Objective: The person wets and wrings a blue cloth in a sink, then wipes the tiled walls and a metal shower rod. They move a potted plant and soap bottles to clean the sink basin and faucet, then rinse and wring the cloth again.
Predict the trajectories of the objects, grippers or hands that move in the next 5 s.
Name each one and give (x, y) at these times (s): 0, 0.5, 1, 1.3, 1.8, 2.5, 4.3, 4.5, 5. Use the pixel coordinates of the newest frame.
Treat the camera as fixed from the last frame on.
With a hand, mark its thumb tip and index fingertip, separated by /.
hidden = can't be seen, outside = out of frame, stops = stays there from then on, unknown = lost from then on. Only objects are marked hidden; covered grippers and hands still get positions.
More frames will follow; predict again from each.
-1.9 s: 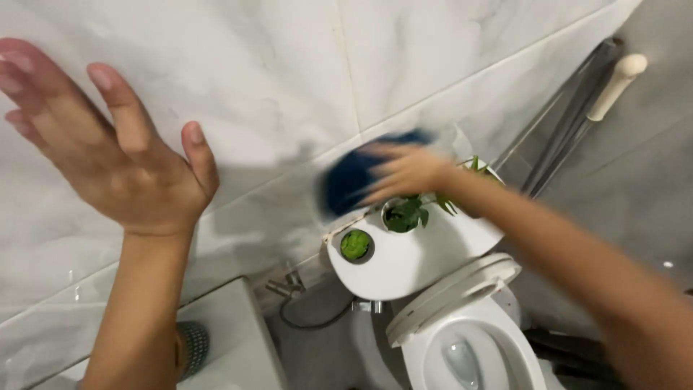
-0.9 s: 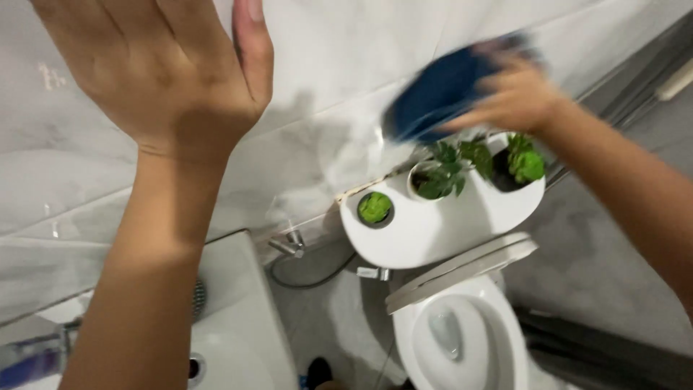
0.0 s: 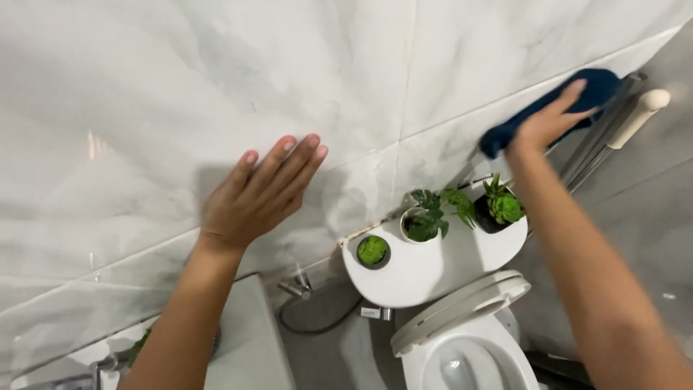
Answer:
blue cloth: (552, 110) (464, 140) (576, 123) (511, 114) (362, 191) (255, 265) (230, 189) (36, 274) (221, 212)
left hand: (304, 169)/(328, 150) (308, 184)/(330, 145) (307, 183)/(334, 161) (314, 159)/(342, 141) (242, 229)/(244, 212) (111, 335)/(103, 314) outside outside outside
right hand: (576, 91)/(593, 102) (485, 113)/(510, 133) (615, 103)/(620, 117) (541, 94)/(569, 88) (332, 207)/(363, 190) (245, 280)/(236, 286) (254, 215)/(220, 188) (71, 314)/(10, 312) (244, 226)/(221, 239)

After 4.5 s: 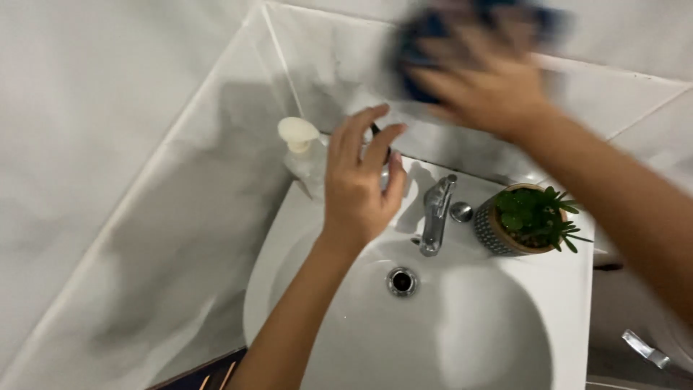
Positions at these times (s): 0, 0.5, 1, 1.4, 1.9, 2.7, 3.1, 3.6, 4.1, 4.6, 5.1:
blue cloth: (466, 43) (627, 115) (406, 67) (408, 93) (426, 125) (386, 159) (394, 174) (410, 184) (411, 189) (381, 207) (465, 277)
soap bottle with black pump: (382, 157) (382, 157) (382, 157) (382, 157) (394, 169) (271, 214) (278, 197) stops
left hand: (397, 156)/(402, 127) (391, 146)/(389, 113) (377, 160)/(372, 123) (389, 189)/(373, 150) (408, 193)/(369, 152) (304, 231)/(246, 209) (309, 210)/(254, 189) (308, 213)/(251, 191) (299, 227)/(241, 209) (390, 233)/(386, 203) (536, 254)/(484, 188)
right hand: (427, 106)/(414, 64) (625, 147)/(591, 142) (398, 104)/(371, 91) (420, 123)/(383, 119) (419, 152)/(417, 155) (357, 181)/(353, 153) (361, 173)/(375, 154) (379, 189)/(402, 168) (380, 189)/(401, 165) (369, 236)/(357, 203) (453, 286)/(439, 288)

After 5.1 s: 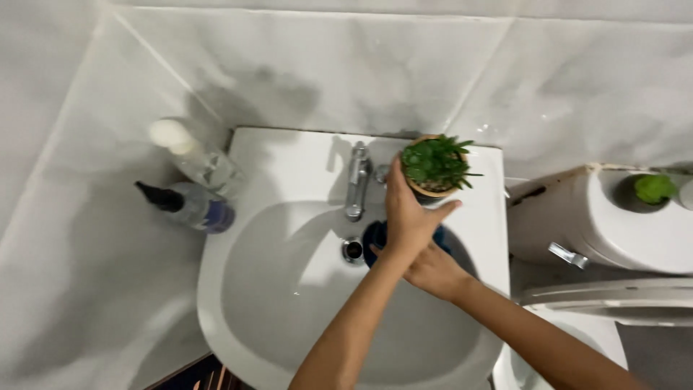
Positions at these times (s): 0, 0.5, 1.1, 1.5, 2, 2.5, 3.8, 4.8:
blue cloth: (406, 243) (481, 231) (406, 174) (490, 170) (427, 106) (466, 145) (470, 197) (466, 192)
succulent in patterned pot: (433, 169) (420, 200) (270, 172) (282, 166) stops
metal drain stopper: (382, 173) (382, 173) (366, 206) (398, 163) stops
left hand: (459, 206)/(403, 154) (443, 231)/(389, 180) (313, 185)/(233, 164) (315, 177)/(257, 159) (311, 180)/(252, 162) (328, 245)/(307, 227) (422, 203)/(423, 182) (301, 189)/(231, 175)
right hand: (397, 254)/(385, 259) (467, 225)/(477, 192) (388, 169)/(392, 146) (495, 156)/(512, 136) (415, 138)/(384, 127) (449, 165)/(432, 146) (449, 208)/(451, 183) (441, 203)/(447, 178)

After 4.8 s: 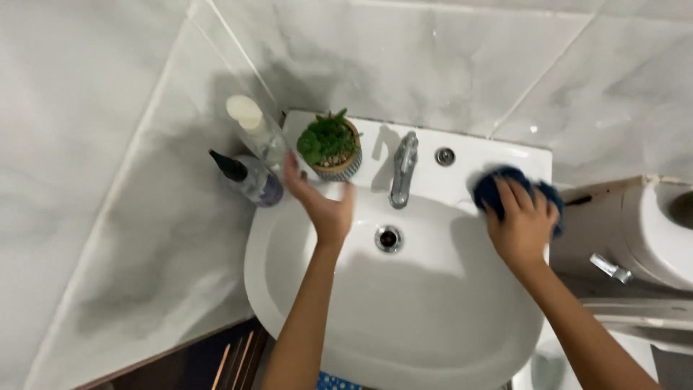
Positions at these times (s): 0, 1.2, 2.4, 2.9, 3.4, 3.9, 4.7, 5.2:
blue cloth: (515, 195) (527, 233) (522, 248) (382, 248) (358, 156) (382, 207) (348, 214) (361, 230)
soap bottle with black pump: (252, 180) (252, 180) (252, 180) (252, 180) (257, 186) (304, 167) (363, 137) (363, 137)
soap bottle with white pump: (260, 132) (260, 132) (260, 132) (260, 132) (260, 132) (260, 132) (260, 132) (304, 127)
succulent in patterned pot: (330, 147) (464, 231) (506, 164) stops
left hand: (351, 176)/(289, 157) (494, 262)/(427, 209) (440, 236)/(425, 205) (287, 203)/(228, 195) (291, 193)/(240, 184) (340, 177)/(287, 162) (314, 160)/(257, 150) (349, 143)/(281, 131)
right hand: (487, 204)/(498, 179) (498, 246)/(507, 214) (502, 264)/(502, 234) (378, 262)/(367, 237) (341, 161)/(338, 132) (370, 231)/(357, 205) (339, 234)/(328, 209) (347, 241)/(337, 217)

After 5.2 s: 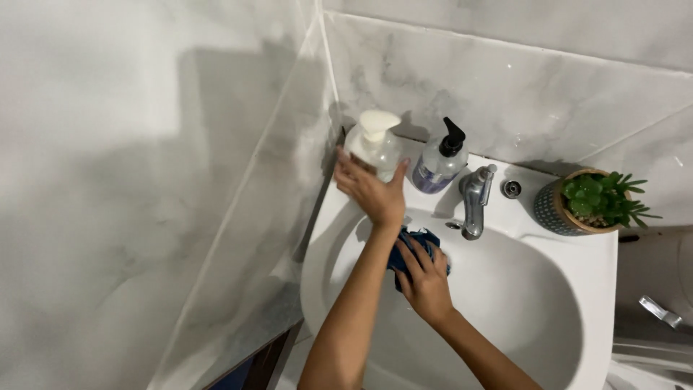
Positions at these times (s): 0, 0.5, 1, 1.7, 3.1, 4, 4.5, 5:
blue cloth: (417, 255) (377, 208) (329, 273) (535, 378) (572, 264) (438, 371) outside outside
left hand: (410, 165)/(344, 148) (365, 207)/(314, 172) (282, 288)/(287, 270) (392, 320)/(351, 305) (398, 330)/(367, 313) (388, 322)/(367, 314) (378, 315)/(368, 306) outside
right hand: (399, 264)/(395, 240) (361, 228)/(361, 202) (309, 301)/(297, 289) outside (550, 264)/(564, 237) outside/(420, 367) outside outside

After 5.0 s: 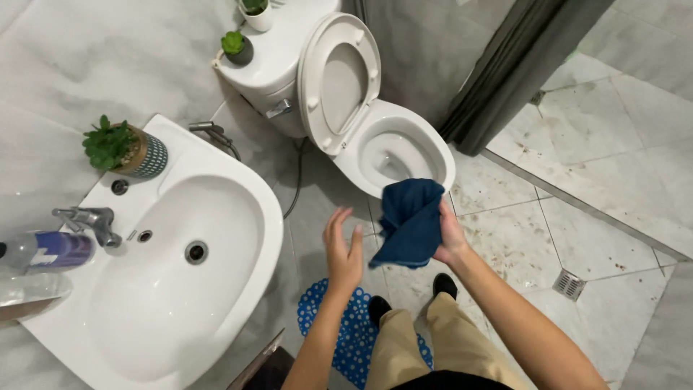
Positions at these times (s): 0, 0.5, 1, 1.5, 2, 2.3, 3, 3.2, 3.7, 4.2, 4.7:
blue cloth: (409, 222) (288, 233) (198, 270) (192, 268) (202, 260) (151, 271) (215, 249) (211, 245) (139, 288) (199, 254) (146, 271)
chrome faucet handle: (76, 216) (76, 216) (76, 216) (76, 216) (76, 216) (76, 216) (95, 201) (88, 203) stops
left hand: (360, 227)/(352, 209) (265, 231)/(262, 226) (193, 268)/(179, 268) (238, 269)/(213, 263) (233, 270)/(220, 264) (151, 271)/(140, 267) (182, 248)/(178, 245) (164, 240)/(161, 246) (88, 315)/(67, 307) (220, 264)/(196, 254) (212, 255)/(159, 243)
right hand: (441, 183)/(411, 188) (279, 208)/(268, 204) (214, 239)/(216, 238) (332, 229)/(317, 221) (307, 228)/(294, 223) (210, 261)/(182, 238) (116, 199)/(107, 199) (131, 198)/(98, 190) (221, 267)/(206, 245) (232, 262)/(211, 228) (154, 258)/(148, 262)

